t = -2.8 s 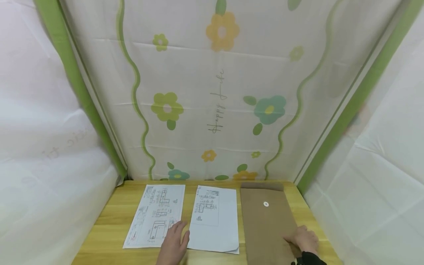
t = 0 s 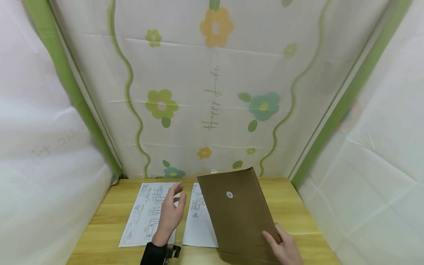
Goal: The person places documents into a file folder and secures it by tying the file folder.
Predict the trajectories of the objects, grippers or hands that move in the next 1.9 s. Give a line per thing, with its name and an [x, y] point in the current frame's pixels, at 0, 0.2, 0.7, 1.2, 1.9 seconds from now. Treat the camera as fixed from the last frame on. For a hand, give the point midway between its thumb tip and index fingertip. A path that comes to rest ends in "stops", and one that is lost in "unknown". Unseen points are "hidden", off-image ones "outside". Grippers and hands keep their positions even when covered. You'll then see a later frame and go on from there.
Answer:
brown string-tie file envelope: [238, 216] [235, 216] [228, 219] [224, 219] [221, 222]
left hand: [183, 190] [183, 187] [178, 182] stops
right hand: [265, 233] [263, 234] [256, 237] [253, 239] [249, 242]

